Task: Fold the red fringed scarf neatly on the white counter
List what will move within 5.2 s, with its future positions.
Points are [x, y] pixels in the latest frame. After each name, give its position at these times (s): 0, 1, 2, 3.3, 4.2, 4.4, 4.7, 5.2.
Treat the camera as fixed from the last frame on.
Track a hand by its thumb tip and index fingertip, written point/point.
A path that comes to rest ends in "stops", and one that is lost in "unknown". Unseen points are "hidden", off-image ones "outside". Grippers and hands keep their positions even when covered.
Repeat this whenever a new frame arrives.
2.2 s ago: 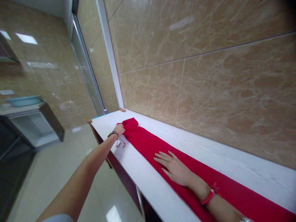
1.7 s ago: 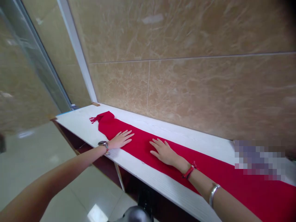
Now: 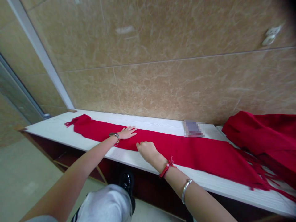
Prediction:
red fringed scarf: [150, 138] [142, 129] [170, 144] [161, 139] [165, 145] [166, 146] [164, 142] [162, 144]
left hand: [136, 134]/[137, 129] [148, 117]/[150, 117] [220, 160]/[223, 142] [190, 161]/[197, 154] unknown
right hand: [142, 148]/[139, 148] [147, 141]/[145, 141] [274, 172]/[252, 157] [238, 147]/[229, 136] [138, 143]/[138, 134] [131, 144]/[127, 136] [134, 137]/[128, 133] [130, 139]/[126, 138]

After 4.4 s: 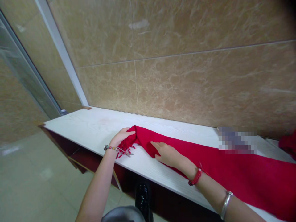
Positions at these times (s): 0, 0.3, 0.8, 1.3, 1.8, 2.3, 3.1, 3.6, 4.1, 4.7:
red fringed scarf: [210, 163] [207, 157] [204, 160] [209, 160] [212, 162] [210, 162] [213, 164] [212, 163] [213, 167] [212, 164]
left hand: [136, 132]/[136, 131] [122, 125]/[119, 120] unknown
right hand: [158, 154]/[151, 142] [161, 145]/[152, 138] [156, 147]/[150, 144] [161, 145]/[155, 136] [162, 134]/[159, 135] [153, 149]/[150, 150] [161, 140]/[156, 141] [156, 163]/[151, 162] [155, 158]/[152, 160] [174, 174]/[166, 159]

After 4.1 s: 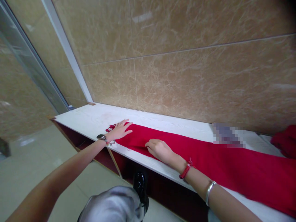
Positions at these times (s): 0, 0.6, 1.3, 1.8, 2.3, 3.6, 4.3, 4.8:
red fringed scarf: [199, 157] [197, 154] [196, 149] [194, 151] [181, 148] [174, 131] [257, 169] [251, 156]
left hand: [129, 130]/[131, 123] [131, 146]/[137, 146] [125, 142]/[128, 145] [125, 138]/[127, 143] [140, 137]/[143, 131] [172, 116]/[174, 116] [293, 154]/outside [246, 183]/[274, 175]
right hand: [148, 148]/[146, 149] [164, 161]/[158, 149] [182, 161]/[180, 163] [182, 174]/[172, 160] [183, 174]/[178, 154] [180, 142]/[173, 133] outside outside

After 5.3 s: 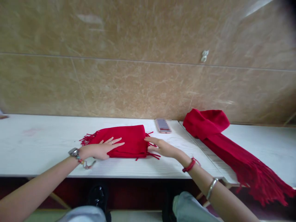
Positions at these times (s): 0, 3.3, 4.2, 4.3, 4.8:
red fringed scarf: [121, 141] [114, 143] [107, 145] [107, 148] [104, 148]
right hand: [149, 148]/[144, 140] [152, 145]/[150, 136] [173, 141]/[170, 138] [169, 140]/[166, 137] [170, 141]/[167, 138]

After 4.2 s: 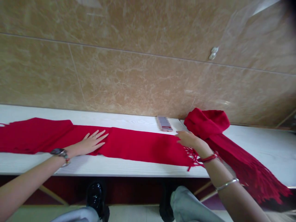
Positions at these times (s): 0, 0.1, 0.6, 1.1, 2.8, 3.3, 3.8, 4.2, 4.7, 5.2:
red fringed scarf: [109, 142] [109, 145] [105, 145] [110, 141] [104, 152] [102, 153] [107, 155] [113, 155] [109, 157] [112, 159]
left hand: [103, 143]/[107, 135] [104, 145]/[109, 137] [103, 132]/[104, 130] [94, 127]/[95, 127] [1, 128]/[11, 121] [63, 142]/[79, 134] [48, 149]/[54, 148] [72, 155]/[80, 155] [70, 162]/[72, 166] [111, 152]/[114, 148]
right hand: [176, 139]/[172, 136] [172, 139]/[168, 135] [172, 140]/[169, 136] [186, 134]/[184, 134] [138, 155]/[132, 145] [144, 150]/[137, 146] [156, 147]/[147, 145] [160, 152]/[150, 149] [169, 159]/[158, 159] [164, 163]/[153, 163]

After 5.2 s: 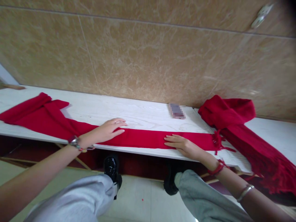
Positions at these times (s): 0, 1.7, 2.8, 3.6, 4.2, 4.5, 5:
red fringed scarf: [125, 138] [129, 133] [115, 136] [108, 131] [116, 132] [125, 131] [125, 126]
left hand: [124, 132]/[127, 129] [162, 139]/[167, 132] [88, 121]/[102, 118] [34, 130]/[45, 127] [39, 130]/[52, 131] [74, 136]/[84, 126] [69, 132]/[82, 126]
right hand: [174, 146]/[163, 145] [216, 143]/[210, 138] [118, 140]/[115, 130] [90, 139]/[78, 139] [91, 147]/[81, 143] [112, 139]/[99, 136] [116, 131]/[106, 129]

